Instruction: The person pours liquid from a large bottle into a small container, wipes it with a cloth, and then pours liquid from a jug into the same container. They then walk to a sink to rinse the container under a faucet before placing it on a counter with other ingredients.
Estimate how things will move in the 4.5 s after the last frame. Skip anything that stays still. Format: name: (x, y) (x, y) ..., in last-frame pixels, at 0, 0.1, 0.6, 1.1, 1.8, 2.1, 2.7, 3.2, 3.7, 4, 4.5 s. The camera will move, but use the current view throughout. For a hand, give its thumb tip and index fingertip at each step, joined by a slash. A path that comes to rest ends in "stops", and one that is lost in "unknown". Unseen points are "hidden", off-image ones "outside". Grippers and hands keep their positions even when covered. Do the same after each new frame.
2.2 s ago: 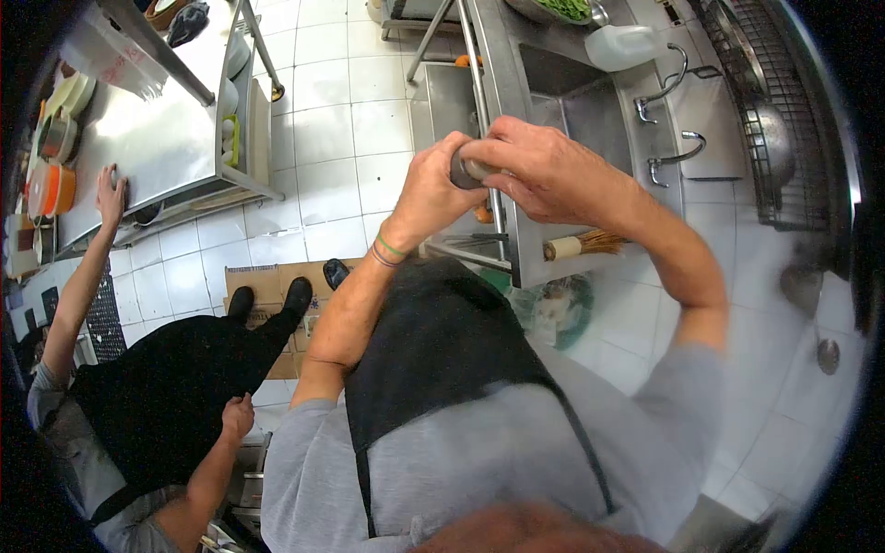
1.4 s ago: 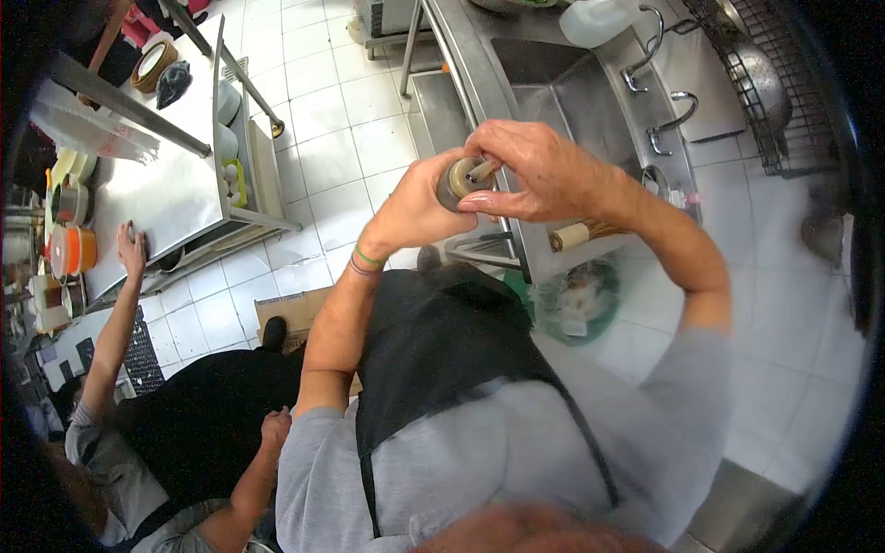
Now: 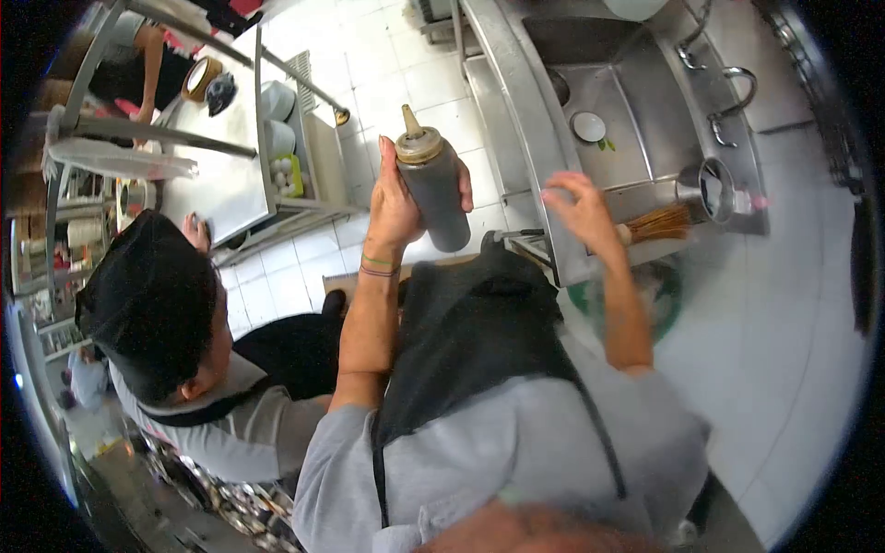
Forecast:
squeeze bottle of dark sauce: (434, 187) (438, 192) (457, 276) (406, 418) (407, 511) (361, 524) (268, 503) (236, 478) (214, 457) (206, 447) (175, 392)
left hand: (377, 136)/(454, 164) (379, 145)/(452, 164) (405, 283)/(399, 266) (422, 433)/(381, 423) (405, 505)/(397, 510) (360, 519)/(353, 522) (271, 500)/(263, 500) (240, 478)/(230, 474) (219, 459)/(210, 453) (210, 448)/(202, 442) (179, 396)/(172, 387)
right hand: (545, 202)/(550, 181) (497, 240)/(497, 203) (458, 304)/(447, 281) (427, 411)/(403, 403) (382, 448)/(372, 443) (323, 451)/(318, 447) (276, 444)/(272, 441) (286, 451)/(276, 445) (253, 441)/(260, 430) (255, 446)/(263, 432) (227, 427)/(240, 428)

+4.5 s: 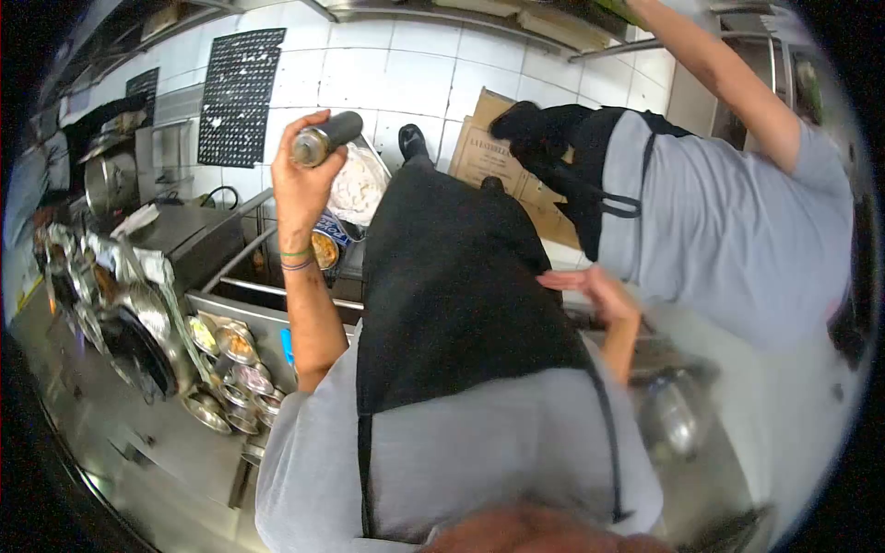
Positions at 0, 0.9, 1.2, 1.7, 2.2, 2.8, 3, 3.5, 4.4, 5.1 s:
squeeze bottle of dark sauce: (326, 138) (227, 192) (206, 156) (166, 99) (122, 85) (100, 76) (89, 68) (70, 88) (135, 396) (247, 405)
left hand: (341, 151)/(324, 121) (228, 189)/(211, 183) (206, 153)/(188, 151) (164, 89)/(153, 95) (109, 89)/(105, 89) (91, 70)/(88, 73) (82, 62)/(78, 66) (67, 86)/(65, 93) (126, 394)/(137, 413) (237, 408)/(250, 417)
right hand: (580, 263)/(541, 265) (543, 105)/(549, 116) (468, 15)/(484, 17) (193, 63)/(181, 57) (126, 93)/(120, 84) (101, 76)/(97, 74) (91, 66)/(86, 64) (105, 48)/(107, 44) (114, 127)/(118, 127) (164, 94)/(166, 97)

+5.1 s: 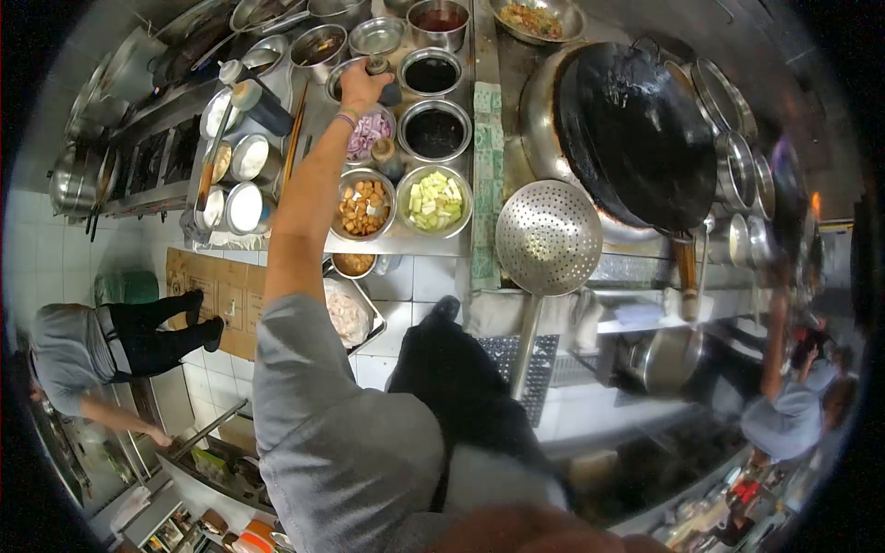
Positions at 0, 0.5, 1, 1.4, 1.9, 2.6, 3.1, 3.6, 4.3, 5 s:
left hand: (394, 74)/(376, 62) (380, 94)/(364, 75) (356, 50)/(354, 52) (417, 49)/(409, 50) (420, 58)/(411, 56) (379, 35)/(370, 39) (369, 50)/(368, 52) (374, 47)/(374, 49) (331, 81)/(332, 90) (304, 65)/(301, 69)
right hand: (511, 448)/(519, 439) (558, 419)/(562, 412) (545, 294)/(548, 293) (467, 152)/(475, 161) (464, 142)/(474, 159) (477, 149)/(484, 168) (475, 173)/(484, 195) (478, 183)/(485, 203) (475, 188)/(481, 206) (486, 186)/(486, 183)

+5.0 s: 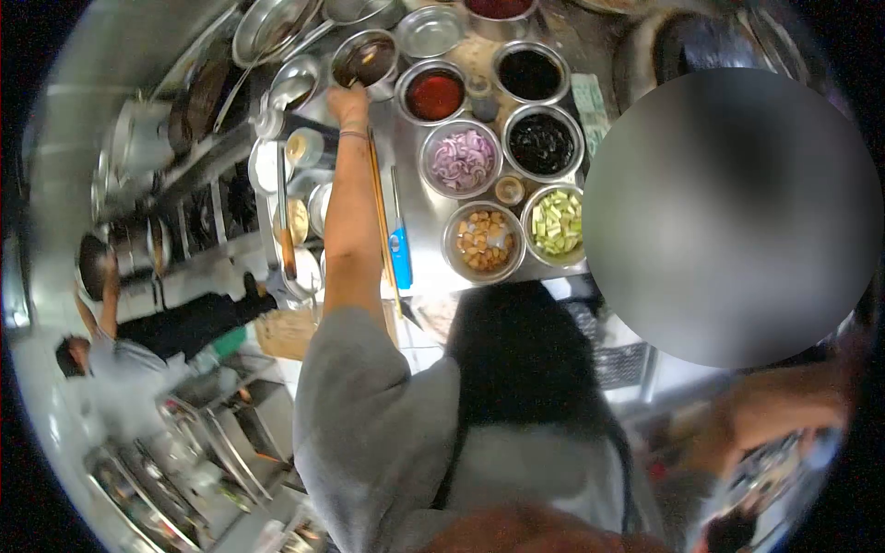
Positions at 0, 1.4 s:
left hand: (351, 83)/(347, 88) (520, 219)/(498, 154)
right hand: (701, 337)/(687, 309) (627, 537)/(643, 474)

